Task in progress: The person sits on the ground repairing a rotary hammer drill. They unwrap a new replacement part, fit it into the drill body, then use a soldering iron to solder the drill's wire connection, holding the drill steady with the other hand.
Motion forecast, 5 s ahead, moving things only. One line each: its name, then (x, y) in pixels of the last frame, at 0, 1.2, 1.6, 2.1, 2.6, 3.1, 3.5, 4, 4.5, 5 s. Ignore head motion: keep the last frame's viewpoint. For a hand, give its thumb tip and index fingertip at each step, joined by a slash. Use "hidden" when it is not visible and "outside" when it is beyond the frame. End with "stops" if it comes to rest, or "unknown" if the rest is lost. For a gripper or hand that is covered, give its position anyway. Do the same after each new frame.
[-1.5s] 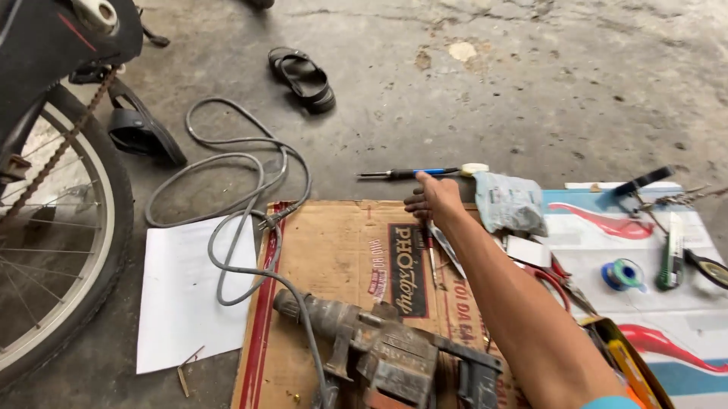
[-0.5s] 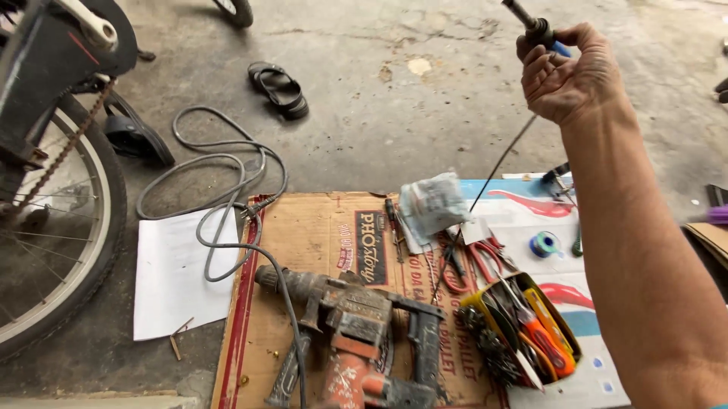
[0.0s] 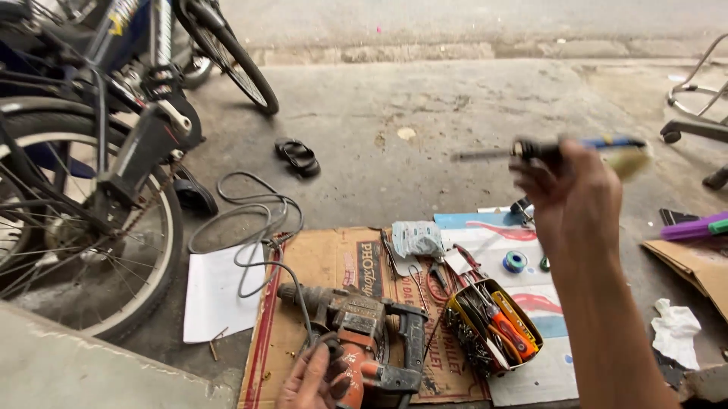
blue-handled soldering iron: (552, 150) (517, 367) (580, 266) (587, 273) (556, 267) (570, 270) (552, 265) (696, 234) outside outside
left hand: (321, 356)/(332, 341) outside outside outside (323, 400)/outside (326, 394)/(346, 404) (326, 400)/(344, 403) (314, 394)/(335, 402) (306, 385)/(322, 389) (305, 387)/(319, 385)
right hand: (572, 147)/(559, 142) (520, 366)/(522, 352) (589, 277)/(600, 260) (598, 279)/(604, 270) (570, 272)/(571, 265) (582, 269)/(580, 265) (556, 249)/(548, 253) (692, 240)/(664, 240) outside outside/(645, 400)

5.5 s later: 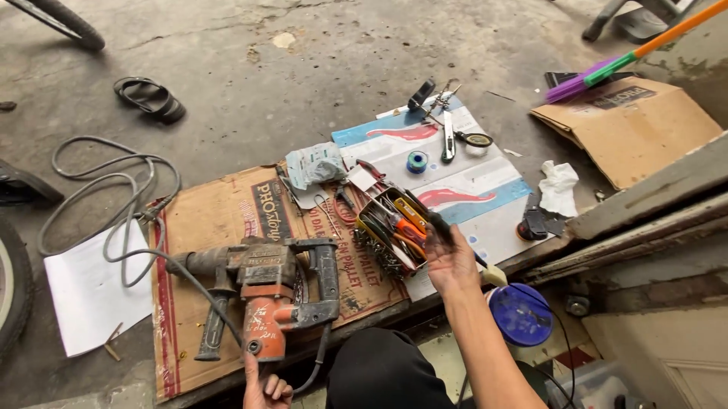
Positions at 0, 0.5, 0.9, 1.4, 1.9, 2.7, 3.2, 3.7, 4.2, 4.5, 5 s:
blue-handled soldering iron: (448, 233) (403, 208) (401, 204) (400, 204) (407, 211) stops
orange and grey rotary hammer drill: (266, 270) (266, 270) (266, 270) (266, 270) (268, 278) (240, 224) (259, 213) (235, 229) (222, 270) (253, 282) (265, 283)
left hand: (244, 359)/(261, 349) (245, 362)/(273, 350) (249, 365)/(269, 352) (254, 366)/(275, 364) (254, 363)/(278, 371) (280, 362)/(284, 351) (286, 360)/(291, 354) (275, 360)/(283, 354) (204, 407)/(231, 383) outside (253, 345)/(248, 333)
right hand: (454, 226)/(441, 226) (405, 206)/(391, 202) (420, 213)/(424, 209) (415, 212)/(421, 214) (315, 345)/(302, 304) (270, 220)/(280, 206) (292, 209)/(295, 206) (267, 235)/(277, 222) (262, 309)/(272, 282) (271, 352)/(271, 327) (315, 208)/(311, 187)

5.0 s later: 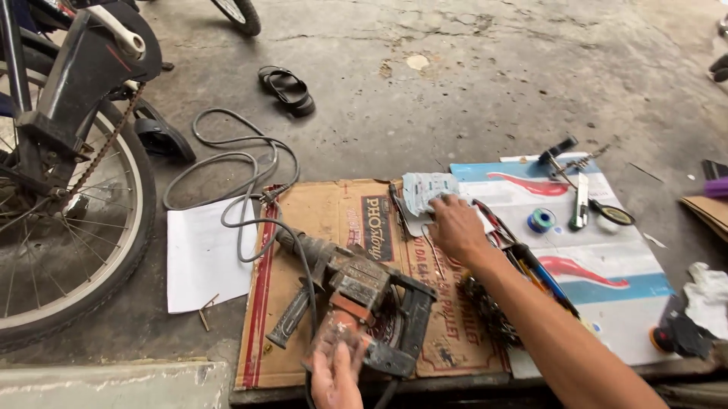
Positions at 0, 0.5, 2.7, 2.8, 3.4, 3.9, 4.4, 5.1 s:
pale blue plastic parts pouch: (430, 191) (424, 163) (575, 286) (551, 290) (462, 337) (460, 343) (449, 351) (437, 350)
small black switch part: hidden hidden (420, 208) (412, 224) (399, 396) (430, 382) hidden hidden
left hand: (342, 350)/(337, 334) (414, 354)/(417, 348) (414, 216)/(417, 220) (405, 233)/(408, 239) (388, 384)/(399, 379) (419, 387)/(423, 366) (433, 373)/(433, 360) (435, 359)/(440, 361)
right hand: (431, 226)/(431, 203) (431, 168)/(432, 168) (606, 323)/(613, 291) (584, 325)/(595, 301) (467, 386)/(480, 363) (473, 353)/(469, 346) (459, 361)/(456, 359) (461, 387)/(453, 371)

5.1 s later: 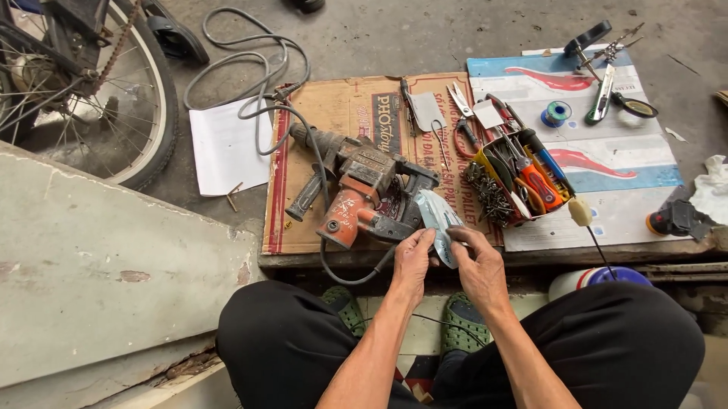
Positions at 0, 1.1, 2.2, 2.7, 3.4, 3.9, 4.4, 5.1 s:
pale blue plastic parts pouch: (438, 225) (435, 225) (448, 234) (418, 228) (372, 212) (375, 218) (373, 215) (368, 217)
left hand: (436, 231)/(440, 234) (426, 237)/(430, 238) (431, 235)/(425, 239) (403, 202)/(404, 202) (358, 195)/(358, 196) (360, 199)/(361, 199) (360, 197)/(360, 198) (353, 221)/(340, 203)
right hand: (453, 243)/(448, 232) (460, 225)/(461, 225) (469, 249)/(465, 247) (425, 271)/(438, 262) (385, 231)/(378, 215) (385, 232)/(387, 232) (381, 235)/(370, 217) (368, 248)/(375, 243)

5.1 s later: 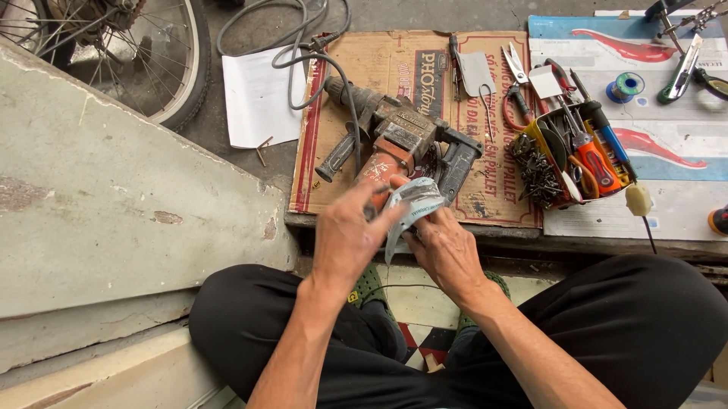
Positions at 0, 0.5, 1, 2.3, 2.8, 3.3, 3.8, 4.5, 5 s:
left hand: (402, 210)/(387, 189) (389, 196)/(388, 204) (393, 196)/(391, 202) (402, 199)/(403, 199) (402, 197)/(401, 199) (405, 195)/(403, 196) (406, 194)/(402, 195) (402, 192)/(398, 194) (397, 193)/(393, 197)
right hand: (409, 237)/(416, 232) (416, 231)/(425, 220) (419, 231)/(423, 217) (425, 229)/(426, 219) (431, 228)/(434, 214) (435, 221)/(438, 210) (437, 220)/(445, 212) (435, 212)/(431, 195) (432, 214)/(437, 199)

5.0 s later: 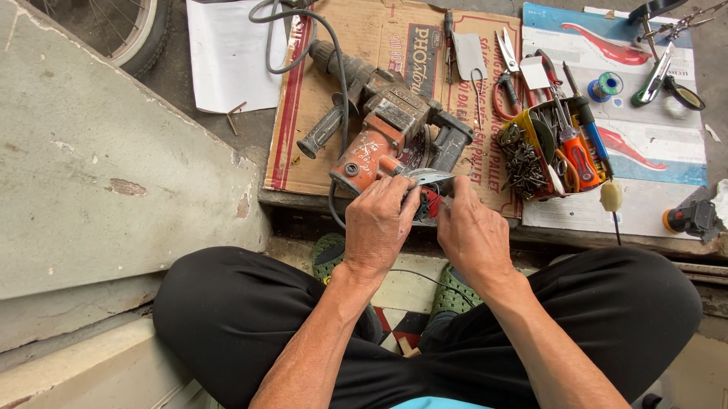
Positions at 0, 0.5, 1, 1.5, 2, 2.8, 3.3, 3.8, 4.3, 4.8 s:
left hand: (416, 185)/(412, 189) (413, 187)/(410, 187) (414, 199)/(406, 189) (416, 211)/(398, 185) (412, 208)/(394, 182) (406, 201)/(388, 177) (410, 193)/(388, 166) (409, 193)/(387, 163) (402, 193)/(383, 167) (404, 197)/(386, 170)
right hand: (445, 209)/(451, 193) (438, 212)/(448, 197) (423, 207)/(438, 192) (448, 212)/(435, 179) (463, 220)/(442, 212) (444, 225)/(451, 225) (445, 223)/(455, 221) (447, 225)/(450, 222) (444, 227)/(437, 228) (429, 234)/(418, 223)

